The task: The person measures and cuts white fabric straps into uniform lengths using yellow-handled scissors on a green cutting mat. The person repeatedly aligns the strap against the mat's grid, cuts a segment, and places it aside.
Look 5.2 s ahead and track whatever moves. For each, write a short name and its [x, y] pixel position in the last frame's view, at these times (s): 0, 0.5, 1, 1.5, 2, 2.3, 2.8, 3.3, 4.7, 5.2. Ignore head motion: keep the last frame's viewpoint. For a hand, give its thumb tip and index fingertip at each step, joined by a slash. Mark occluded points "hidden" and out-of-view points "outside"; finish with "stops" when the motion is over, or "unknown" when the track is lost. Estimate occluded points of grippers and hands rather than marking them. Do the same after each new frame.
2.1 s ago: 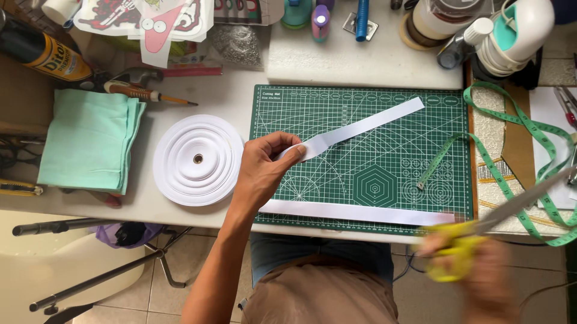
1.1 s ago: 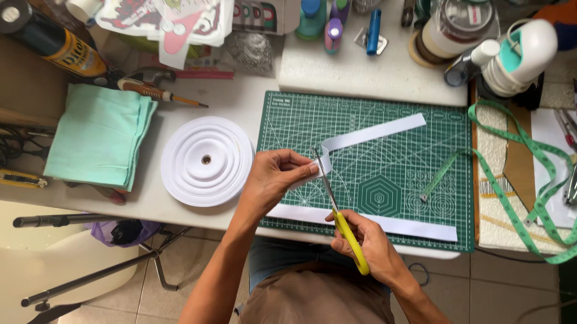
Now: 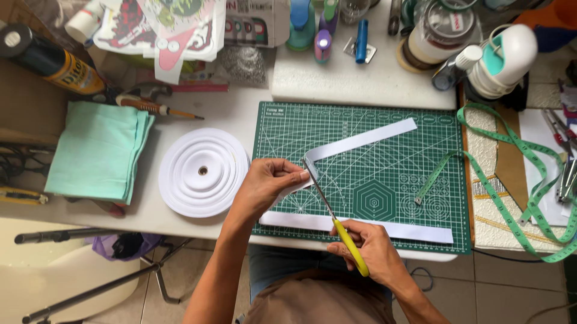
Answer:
yellow-handled scissors: [335, 221] [492, 190] [511, 188] stops
white fabric strap piece: [350, 143] [343, 147] [343, 147] [342, 149] [358, 225] [360, 227] [356, 229] stops
white fabric strap end of the roll: [293, 188] [273, 161] [287, 151] [287, 151] [287, 151] [287, 151] [287, 151] [298, 153] [348, 136] [347, 131]
left hand: [304, 173]/[306, 174] [278, 149]/[278, 148] [322, 120]/[319, 105] [303, 165]/[307, 153] [290, 219]/[292, 211] [289, 221]/[295, 212] [287, 222]/[290, 215] [290, 148]/[287, 151] [292, 135]/[295, 126] [294, 120]/[302, 112]
right hand: [328, 249]/[331, 239] [482, 216]/[504, 203] [488, 180]/[493, 167] [396, 144]/[397, 133] [438, 230]/[434, 226] [434, 232]/[434, 226] [425, 230]/[430, 220] [365, 167]/[364, 153] [429, 130]/[424, 131] [432, 127]/[427, 126]

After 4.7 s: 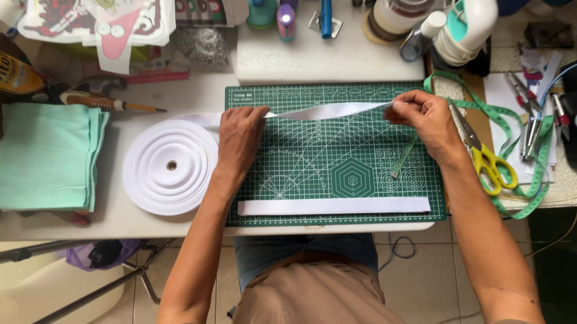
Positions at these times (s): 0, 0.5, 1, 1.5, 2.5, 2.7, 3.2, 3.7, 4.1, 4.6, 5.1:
white fabric strap end of the roll: [320, 112] [318, 107] [322, 109] [320, 103] [320, 104] [323, 105] [315, 102] [320, 99] [318, 96] [314, 94] [313, 92]
left hand: [264, 118]/[265, 108] [263, 102]/[271, 93] [272, 119]/[273, 92] [272, 107]/[268, 106] [271, 107]/[262, 106] [269, 108]/[259, 107] [251, 104]/[245, 100] [255, 103]/[248, 102] [254, 96]/[243, 92] [235, 93]/[224, 88] [230, 89]/[223, 85]
right hand: [399, 100]/[394, 102] [402, 98]/[397, 97] [383, 99]/[392, 82] [385, 94]/[389, 87] [382, 94]/[388, 89] [381, 94]/[388, 88] [380, 89]/[390, 87] [361, 123]/[381, 97] stops

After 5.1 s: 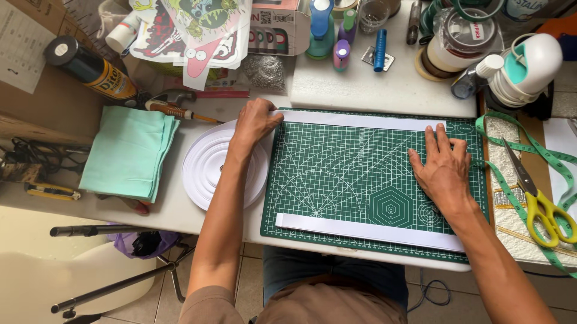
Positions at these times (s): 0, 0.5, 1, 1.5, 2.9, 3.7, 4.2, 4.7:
white fabric strap end of the roll: [361, 121] [362, 121] [362, 122] [360, 122] [357, 123] [360, 122] [362, 121] [375, 137]
left hand: [283, 111]/[277, 107] [281, 114]/[277, 109] [283, 114]/[277, 110] [284, 116]/[277, 110] [281, 117]/[275, 112] [283, 117]/[278, 112] [285, 116]/[279, 113] [345, 187]/[342, 186]
right hand: [409, 153]/[427, 129] [409, 153]/[426, 130] [410, 154]/[427, 131] [409, 154]/[428, 130] [407, 154]/[427, 130] [407, 153]/[426, 130] [407, 153]/[427, 129] [506, 203]/[504, 190]

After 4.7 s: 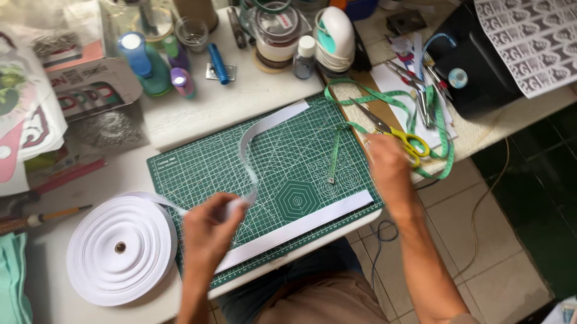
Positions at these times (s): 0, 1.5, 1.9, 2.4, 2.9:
yellow-handled scissors: [388, 130] [284, 227] [282, 226] [283, 224] [286, 225]
white fabric strap end of the roll: [246, 144] [250, 158] stops
left hand: [242, 203]/[241, 202] [238, 191]/[242, 185] [237, 194]/[241, 192] stops
right hand: [372, 146]/[366, 136] [300, 262]/[277, 236] [285, 263]/[276, 235] [285, 258]/[280, 235] [287, 256]/[283, 236]

